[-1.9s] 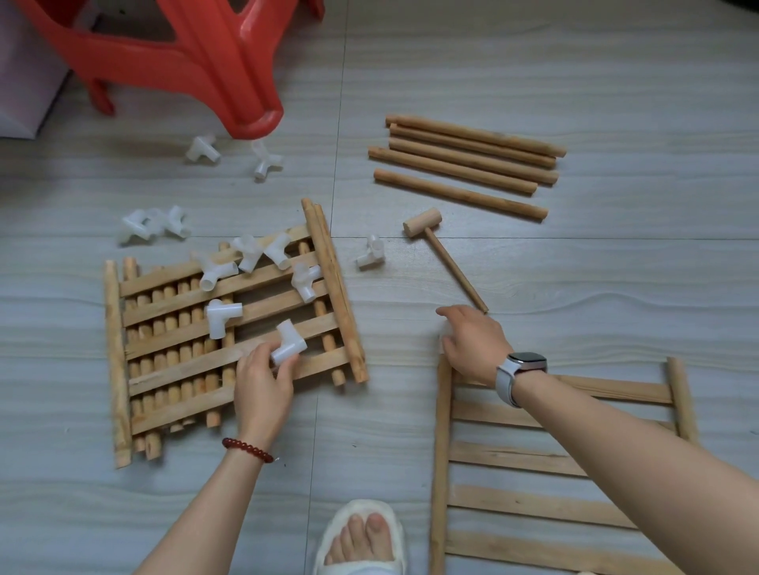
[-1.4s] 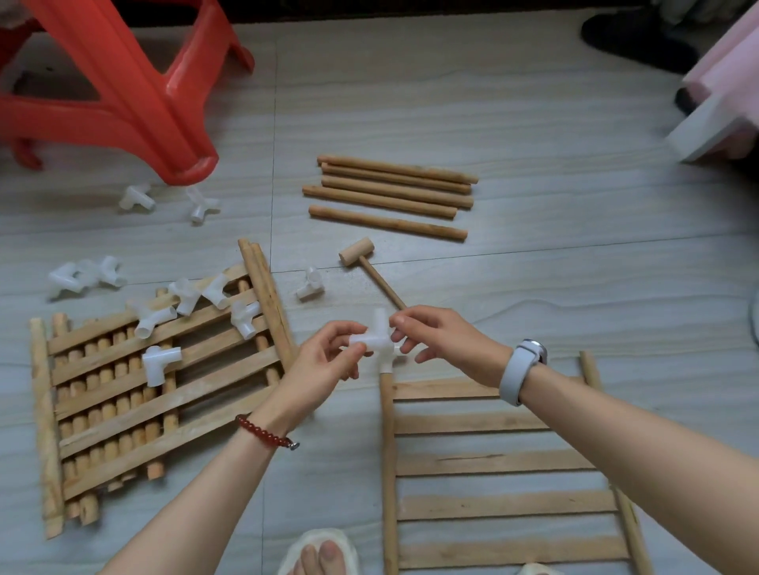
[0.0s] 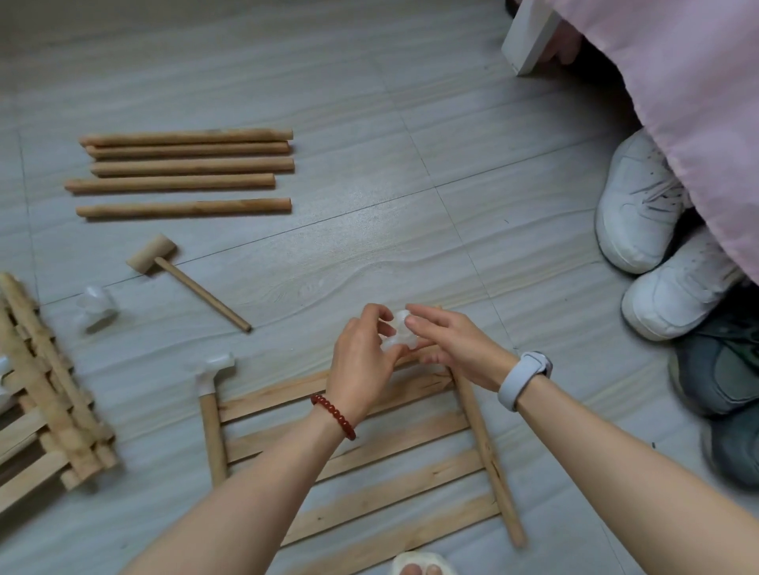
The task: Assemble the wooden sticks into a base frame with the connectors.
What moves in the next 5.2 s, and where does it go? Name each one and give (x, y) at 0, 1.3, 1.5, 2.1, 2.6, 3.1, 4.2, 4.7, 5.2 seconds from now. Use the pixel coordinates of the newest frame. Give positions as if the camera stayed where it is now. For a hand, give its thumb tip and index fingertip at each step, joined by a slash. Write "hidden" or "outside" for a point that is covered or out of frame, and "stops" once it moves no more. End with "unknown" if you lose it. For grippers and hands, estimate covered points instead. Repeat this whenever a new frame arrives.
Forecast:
slatted wooden panel: (362, 456) (352, 451) (356, 450) (357, 451) (348, 456) (349, 452) (364, 455) (310, 464) (352, 416)
white plastic connector: (213, 370) (211, 372) (215, 368) (214, 366) (224, 348) hidden (234, 352) (204, 346) (229, 301)
white plastic connector: (401, 331) (426, 288) (427, 291) (432, 304) (438, 317) hidden (444, 316) (383, 316) (431, 302)
white plastic connector: outside outside outside outside outside outside outside outside (143, 500)
left hand: (406, 341)/(392, 316) (397, 338)/(410, 328) (413, 340)/(413, 328) (391, 383)/(403, 366) (401, 363)/(410, 356) (232, 338)/(229, 334) (97, 355)/(99, 326) outside (149, 510)/(124, 506)
right hand: (403, 321)/(402, 306) (435, 277)/(415, 280) (433, 278)/(418, 285) (445, 285)/(427, 294) (445, 308)/(436, 309) (440, 321)/(430, 308) (297, 339)/(293, 327) (178, 381)/(171, 371) (323, 540)/(295, 506)

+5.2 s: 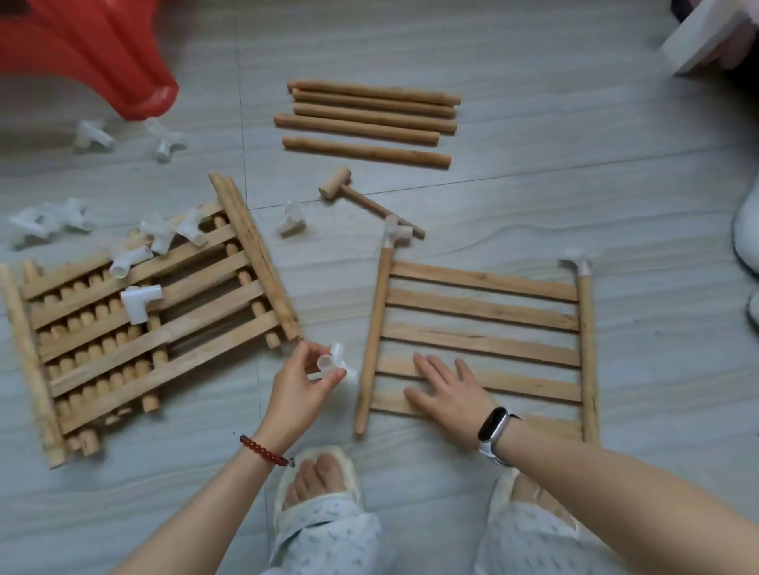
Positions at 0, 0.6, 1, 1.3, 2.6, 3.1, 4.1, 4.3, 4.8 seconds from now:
slatted wooden panel: (480, 346) (480, 302) (488, 314) (491, 328) (469, 330) (469, 330) (478, 329) (473, 336) (470, 348)
white plastic connector: (395, 231) (419, 188) (433, 192) (425, 208) (391, 224) (391, 224) (399, 237) (389, 260) (368, 304)
white plastic connector: (579, 260) (586, 245) (601, 265) (598, 266) (561, 242) (561, 242) (569, 240) (551, 231) (514, 217)
white plastic connector: (331, 363) (346, 378) (345, 362) (366, 397) (364, 424) (364, 424) (371, 424) (390, 444) (445, 503)
white plastic connector: (140, 301) (140, 301) (140, 301) (140, 301) (468, 292) (709, 436) (597, 447) (609, 435) (628, 393)
small wooden mallet: (369, 204) (375, 180) stops
left hand: (343, 368)/(333, 357) (352, 384)/(338, 376) (352, 368)/(340, 359) (382, 410)/(366, 367) (464, 316)/(472, 258) (675, 438)/(688, 389) (500, 392)/(502, 381) (507, 395)/(508, 385) (538, 380)/(534, 371)
right hand: (451, 434)/(428, 404) (425, 350)/(415, 330) (427, 359)/(416, 340) (438, 377)/(423, 360) (496, 287)/(482, 288) (711, 440)/(731, 444) (606, 451)/(600, 443) (613, 436)/(623, 427) (626, 393)/(629, 391)

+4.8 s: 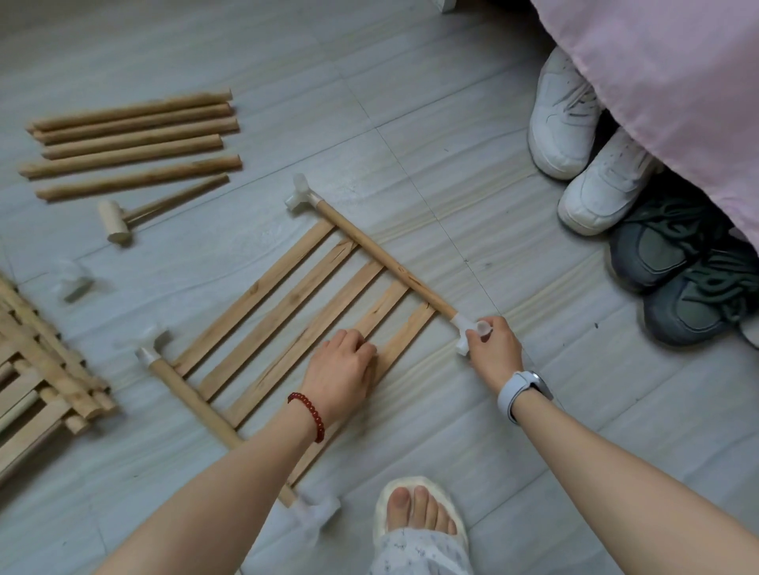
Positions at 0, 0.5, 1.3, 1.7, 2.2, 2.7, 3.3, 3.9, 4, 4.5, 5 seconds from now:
slatted wooden panel: (306, 344) (314, 330) (316, 322) (321, 320) (321, 319) (316, 283) (306, 261) (313, 281) (313, 281) (313, 281) (321, 274)
white plastic connector: (149, 345) (165, 395) hidden hidden hidden (206, 389) (208, 367) (217, 383) (217, 383) (217, 383) (209, 361)
white plastic connector: (301, 196) (244, 194) (216, 206) (217, 206) (219, 210) (200, 186) (194, 177) (205, 188) stops
white plastic connector: (313, 515) (398, 461) (431, 410) (430, 411) (435, 428) (436, 365) (420, 333) (427, 353) (427, 353) (427, 353) hidden
white plastic connector: (470, 331) (447, 243) (424, 221) (422, 217) (422, 220) (402, 179) (386, 159) (392, 171) (392, 171) (392, 171) (391, 159)
left hand: (376, 352)/(379, 342) (337, 326)/(327, 277) (366, 254)/(350, 199) (365, 252)/(349, 196) (266, 319)/(238, 299) (207, 388)/(208, 395) (200, 363)/(199, 388) (15, 284)/(40, 273) outside outside/(7, 233) (114, 178)/(120, 167)
right hand: (469, 331)/(475, 327) (457, 243)/(461, 244) (428, 215)/(437, 218) (422, 214)/(430, 220) (461, 357)/(458, 375) (439, 366)/(434, 371) (429, 331)/(426, 345) (284, 297)/(289, 300) (214, 280)/(231, 281) (156, 206)/(159, 197) (240, 179)/(228, 156)

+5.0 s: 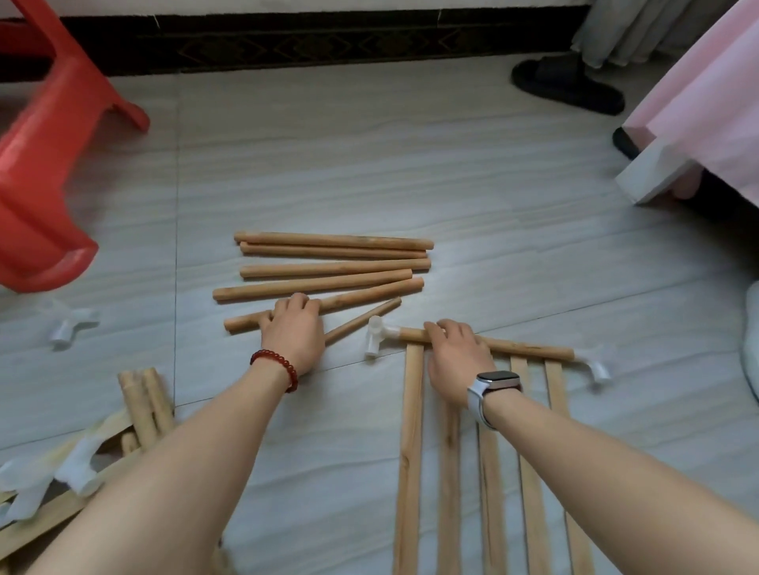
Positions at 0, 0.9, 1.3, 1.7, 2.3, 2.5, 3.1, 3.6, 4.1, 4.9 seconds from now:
slatted wooden panel: (492, 474) (584, 460) (707, 528) (726, 563) (741, 547) (719, 536) (747, 543) outside (485, 394) (533, 448)
white plastic connector: outside (373, 524) (429, 503) (423, 537) hidden hidden hidden (325, 509) (233, 302) (285, 297)
white plastic connector: (378, 334) (506, 260) (661, 255) (739, 296) outside outside outside outside outside outside
white plastic connector: hidden hidden outside outside outside outside outside outside (334, 405) (323, 425)
white plastic connector: (594, 362) outside outside hidden hidden hidden outside outside (608, 485) (664, 568)
round wooden stick: (325, 305) (405, 237) (374, 378) (484, 385) (531, 363) (535, 372) (554, 360) (566, 372) (511, 318) (603, 366)
left hand: (313, 317)/(315, 301) (425, 253)/(430, 262) (483, 354)/(480, 300) (580, 377)/(605, 325) (648, 358)/(682, 309) (710, 342)/(708, 318) outside outside outside (271, 345)/(275, 282)
right hand: (440, 351)/(426, 319) (557, 272)/(553, 257) outside outside outside outside outside unknown

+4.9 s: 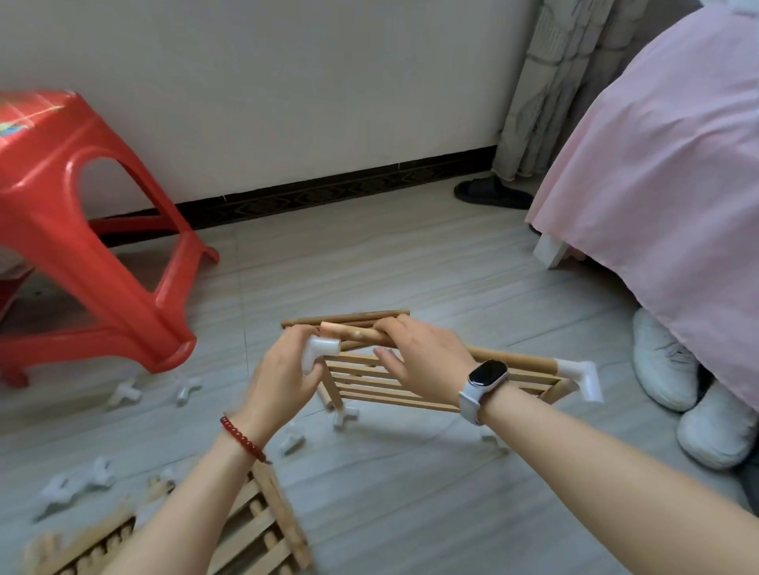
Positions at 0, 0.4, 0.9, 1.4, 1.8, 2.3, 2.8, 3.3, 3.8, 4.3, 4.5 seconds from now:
slatted wooden panel: (427, 389) (412, 391) (438, 475) (467, 556) (411, 524) (431, 534) (444, 511) (453, 524) (458, 524) (449, 505) (460, 509)
white plastic connector: (318, 350) (324, 364) (354, 403) (345, 443) (324, 433) (326, 446) (336, 427) (367, 426) (356, 462) (356, 435) (346, 454)
white plastic connector: (581, 376) (570, 344) (596, 382) (608, 400) (621, 448) (649, 478) (601, 405) (623, 404) (578, 374) (652, 452) (679, 483)
white plastic connector: (344, 416) (329, 439) (333, 567) outside outside outside outside outside outside (345, 563) (355, 539)
white plastic connector: (495, 439) (475, 428) (517, 540) outside outside outside outside outside (562, 567) (534, 564) (543, 563)
round wooden stick: (445, 351) (444, 337) (468, 371) (466, 396) (467, 414) (479, 439) (463, 421) (502, 428) (468, 427) (489, 463) (494, 491)
left hand: (320, 360)/(320, 335) (341, 363)/(326, 343) (370, 401)/(353, 385) (361, 418)/(333, 434) (345, 411)/(348, 396) (346, 448)/(335, 437) (347, 431)/(342, 416) (380, 425)/(370, 412) (368, 464)/(369, 431) (338, 460)/(359, 424) (345, 469)/(360, 417)
right hand: (374, 339)/(373, 319) (352, 331)/(358, 322) (382, 366)/(385, 361) (373, 403)/(378, 394) (373, 409)/(375, 397) (367, 437)/(368, 421) (383, 441)/(383, 430) (408, 470)/(435, 432) (409, 462)/(419, 453) (398, 503)/(394, 462) (406, 432)/(402, 428)

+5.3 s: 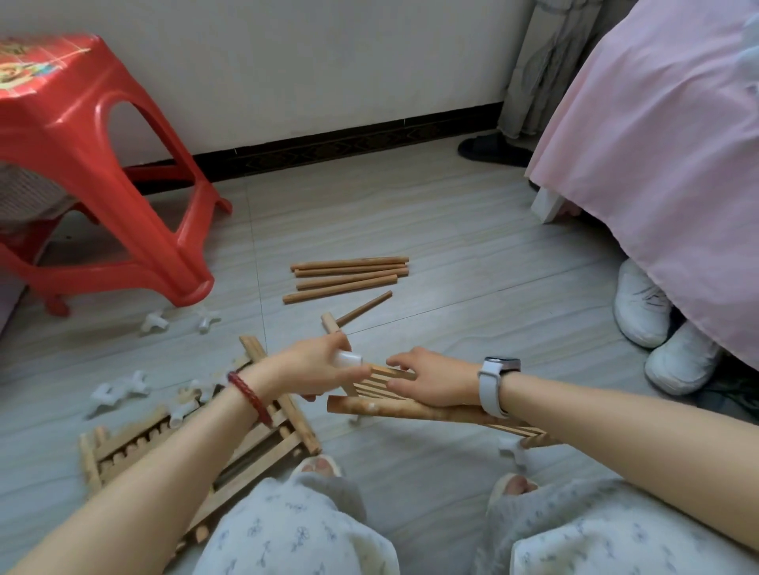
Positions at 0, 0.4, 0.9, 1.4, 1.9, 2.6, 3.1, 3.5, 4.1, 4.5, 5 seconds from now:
slatted wooden panel: (445, 407) (489, 387) (425, 337) (531, 319) (489, 329) (490, 348) (479, 352) stops
white plastic connector: (347, 360) (369, 326) (355, 288) (372, 375) (331, 297) (348, 369) (336, 319) (360, 336) (363, 335) (375, 333) (370, 336)
white plastic connector: (592, 432) (583, 472) (498, 430) (420, 392) (348, 357) (375, 374) (374, 379) (378, 381) stops
white plastic connector: hidden hidden (454, 204) (638, 254) (620, 299) (612, 312) (610, 306) (614, 304) stops
round wooden stick: (457, 414) (462, 426) (343, 395) (345, 355) (347, 318) (369, 365) (368, 370) (369, 370) (369, 365) (372, 369) (372, 370)
left hand: (370, 365)/(357, 354) (351, 338)/(359, 318) (324, 289)/(362, 266) (358, 369)/(335, 369) (345, 302)/(351, 283) (371, 365)/(375, 352) (344, 302)/(339, 283) (366, 341)/(365, 314) (371, 351)/(366, 325) (377, 356)/(379, 324) (378, 363)/(372, 324)
right hand: (384, 379)/(383, 356) (408, 329)/(383, 294) (364, 272)/(377, 259) (392, 380)/(423, 351) (403, 334)/(434, 321) (399, 341)/(421, 332) (399, 337)/(424, 331) (399, 333)/(422, 327) (400, 328)/(421, 329) (403, 325)/(422, 326) (402, 320)/(421, 324)

